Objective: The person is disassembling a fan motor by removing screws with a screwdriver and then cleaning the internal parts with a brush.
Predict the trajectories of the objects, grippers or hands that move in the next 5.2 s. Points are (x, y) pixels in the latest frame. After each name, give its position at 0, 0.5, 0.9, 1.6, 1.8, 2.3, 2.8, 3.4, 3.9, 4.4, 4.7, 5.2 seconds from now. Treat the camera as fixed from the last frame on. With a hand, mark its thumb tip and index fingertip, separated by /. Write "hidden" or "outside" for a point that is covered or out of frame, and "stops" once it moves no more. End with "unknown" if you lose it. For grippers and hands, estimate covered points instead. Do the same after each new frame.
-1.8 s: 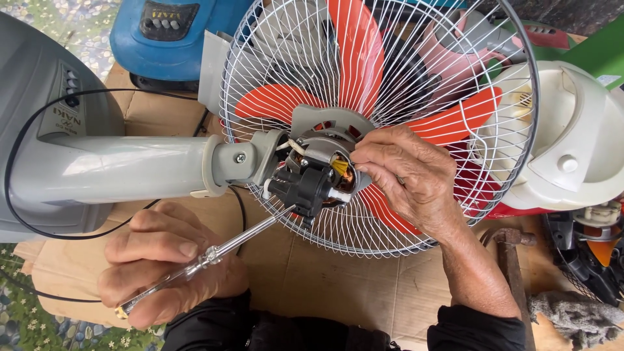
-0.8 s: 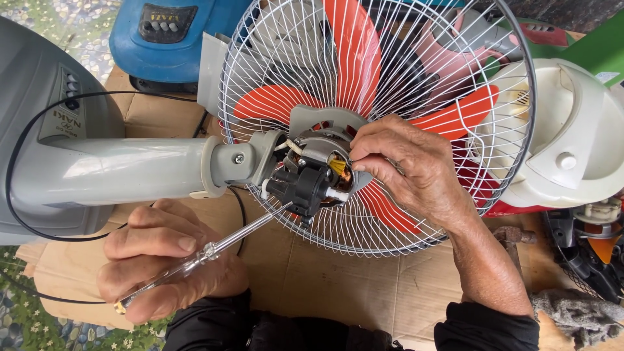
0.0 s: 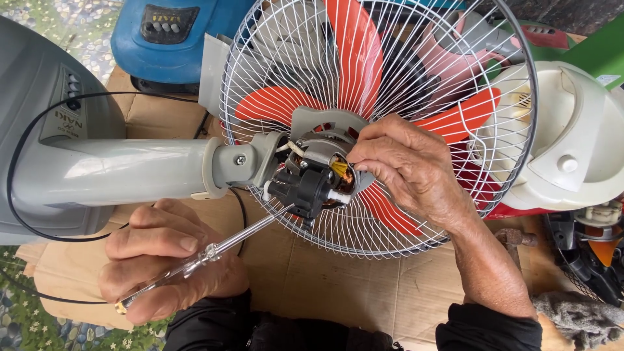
clear-handled screwdriver: (206, 257) (205, 257) (207, 258) (203, 256) (203, 255) (206, 255) (204, 254) (205, 253) (206, 253) (206, 252) (207, 251) (216, 248)
left hand: (135, 315)/(169, 264) (133, 316)/(165, 266) (134, 316)/(172, 266) (128, 315)/(167, 263) (129, 315)/(167, 263) (133, 311)/(170, 260) (129, 311)/(169, 261) (132, 308)/(170, 259) (133, 308)/(168, 259) (133, 308)/(172, 259) (132, 307)/(171, 257) (146, 300)/(182, 255)

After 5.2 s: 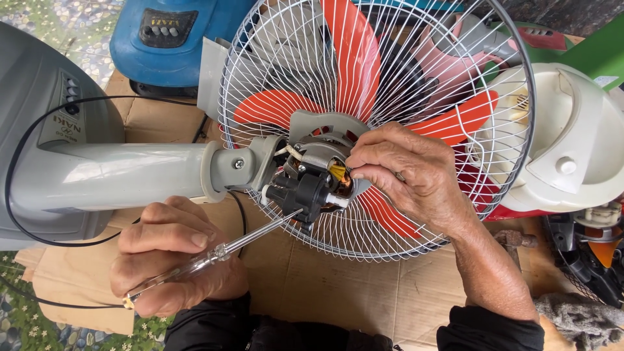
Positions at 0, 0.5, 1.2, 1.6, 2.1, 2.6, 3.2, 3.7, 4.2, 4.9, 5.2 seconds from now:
clear-handled screwdriver: (215, 255) (215, 253) (213, 255) (212, 255) (213, 254) (209, 254) (217, 249) (215, 249) (213, 250) (225, 247) (229, 247)
long metal screw: (351, 167) (350, 166) hidden hidden (371, 165) (367, 158) (387, 187) (390, 180) (401, 182) (487, 190) (492, 191)
left hand: (144, 310)/(181, 262) (146, 306)/(184, 259) (142, 307)/(180, 260) (142, 309)/(180, 262) (143, 306)/(179, 259) (138, 307)/(176, 258) (150, 297)/(183, 254) (147, 296)/(183, 255) (145, 297)/(179, 255) (161, 289)/(188, 250) (165, 293)/(187, 248)
right hand: (355, 177)/(348, 161) (350, 178)/(350, 158) (352, 175)/(345, 158) (360, 170)/(341, 166) (384, 159)/(376, 147) (382, 160)/(378, 150) (408, 194)/(406, 190) (396, 196)/(399, 196) (407, 192)/(419, 198) (505, 200)/(519, 195) (509, 200)/(521, 198)

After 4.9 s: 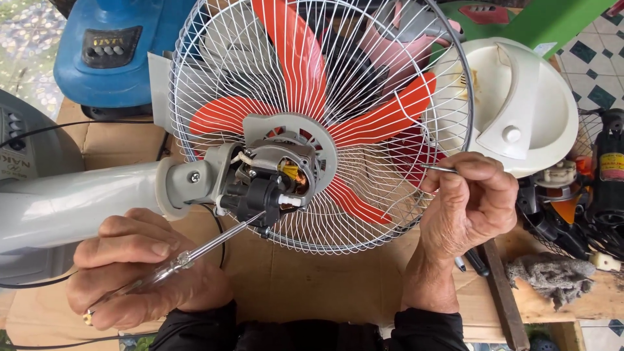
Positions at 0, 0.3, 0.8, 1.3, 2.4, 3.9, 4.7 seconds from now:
clear-handled screwdriver: (177, 263) (185, 262) (185, 262) (189, 259) (201, 258) (171, 243) (173, 243)
long metal screw: (438, 168) (442, 169) (432, 167) (409, 174) hidden hidden hidden
left hand: (105, 317)/(141, 272) (113, 320)/(141, 270) (115, 318)/(141, 270) (119, 316)/(150, 266) (140, 306)/(162, 267) (112, 303)/(121, 263) (116, 298)/(125, 264)
right hand: (454, 175)/(467, 169) (457, 175)/(469, 171) (444, 170)/(458, 168) (418, 175)/(426, 171) (350, 188)/(362, 185) (303, 155)/(308, 155) (297, 148)/(302, 160)

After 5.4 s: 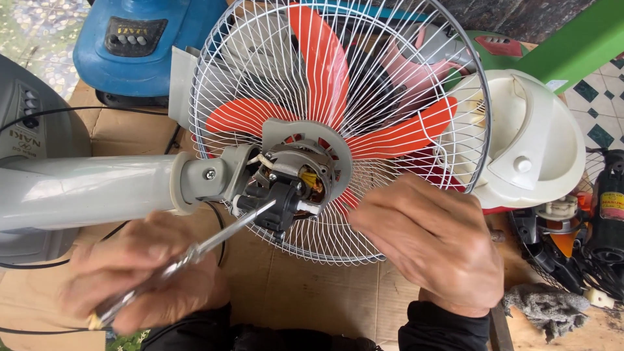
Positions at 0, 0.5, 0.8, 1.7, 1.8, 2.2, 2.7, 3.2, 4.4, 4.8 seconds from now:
clear-handled screwdriver: (187, 258) (383, 308) (406, 289) hidden hidden hidden hidden hidden hidden (402, 274)
long metal screw: hidden (473, 228) (466, 241) (451, 267) (456, 271) (443, 275) (423, 287) (426, 294) (437, 321) (423, 261)
left hand: (122, 314)/(133, 281) outside/(369, 328) (407, 302)/(403, 304) (406, 291)/(409, 285) (413, 292)/(420, 285) (422, 283)/(434, 277) (416, 286)/(428, 281) (417, 299)/(426, 299) (427, 317)/(427, 312) (413, 264)/(415, 253)
right hand: (348, 217)/(355, 216) (470, 236)/(481, 238) (477, 262)/(486, 269) (439, 272)/(445, 280) (442, 276)/(450, 285) (430, 277)/(440, 288) (411, 276)/(414, 286) (413, 304)/(421, 301) (424, 317)/(436, 294) (431, 270)/(447, 260)

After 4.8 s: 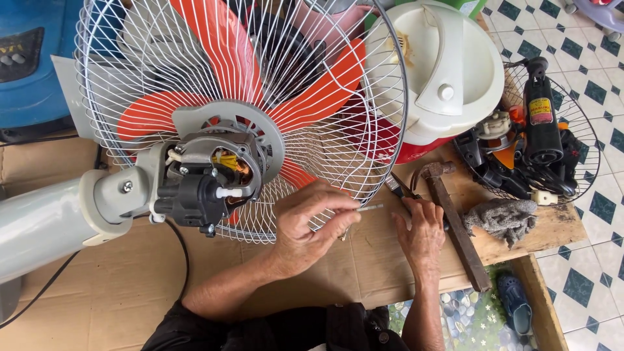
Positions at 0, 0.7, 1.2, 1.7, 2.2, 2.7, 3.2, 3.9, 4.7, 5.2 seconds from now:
long metal screw: (369, 208) (351, 172) (349, 174) (344, 175) (348, 172) (348, 176) (346, 180) (347, 183) hidden hidden
small paintbrush: (397, 190) (397, 196) (415, 203) (418, 204) (373, 208) (390, 204) (367, 213) (373, 215) (372, 211) (396, 201)
left hand: (361, 214)/(359, 203) (343, 185)/(343, 181) (338, 188)/(341, 187) (337, 188)/(337, 190) (338, 190)/(339, 190) (341, 187)/(340, 192) (332, 195)/(336, 198) (332, 198)/(338, 201) (336, 195)/(347, 202) (344, 187)/(354, 203)
right hand: (395, 214)/(406, 201) (403, 210)/(409, 203) (430, 220)/(434, 217) (425, 226)/(441, 222) (382, 228)/(396, 223) (389, 224)/(404, 221) (374, 231)/(390, 228) (376, 236)/(385, 233) (378, 229)/(392, 228) (390, 226)/(406, 225)

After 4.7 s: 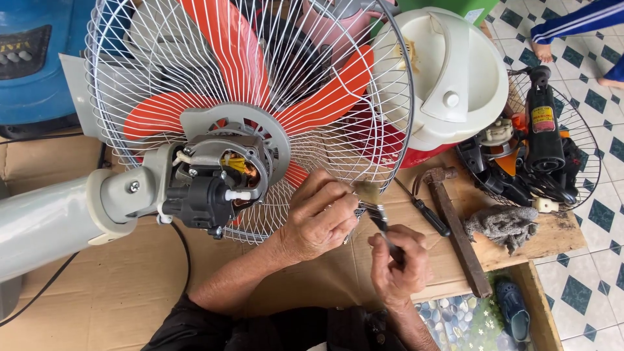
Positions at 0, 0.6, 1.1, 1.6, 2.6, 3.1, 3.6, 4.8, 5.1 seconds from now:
long metal screw: hidden hidden hidden hidden (405, 241) (407, 237) (409, 236) (378, 200) (377, 196)
small paintbrush: (377, 215) (401, 206) (383, 213) (422, 204) (424, 189) (421, 185) (420, 186) (396, 222) (398, 215)
left hand: (340, 198)/(351, 205) (349, 191)/(358, 207) (337, 204)/(347, 208) (339, 208)/(341, 212) (395, 248)/(392, 248) (397, 236)/(397, 235) (404, 235)/(399, 228) (374, 199)/(370, 195) (373, 197)/(370, 193)
right hand: (380, 233)/(395, 233) (393, 230)/(409, 230) (383, 235)/(397, 233) (413, 232)/(425, 229) (405, 250)/(404, 235) (406, 242)/(401, 236) (407, 241)/(403, 234) (390, 253)/(403, 238) (392, 249)/(405, 233)

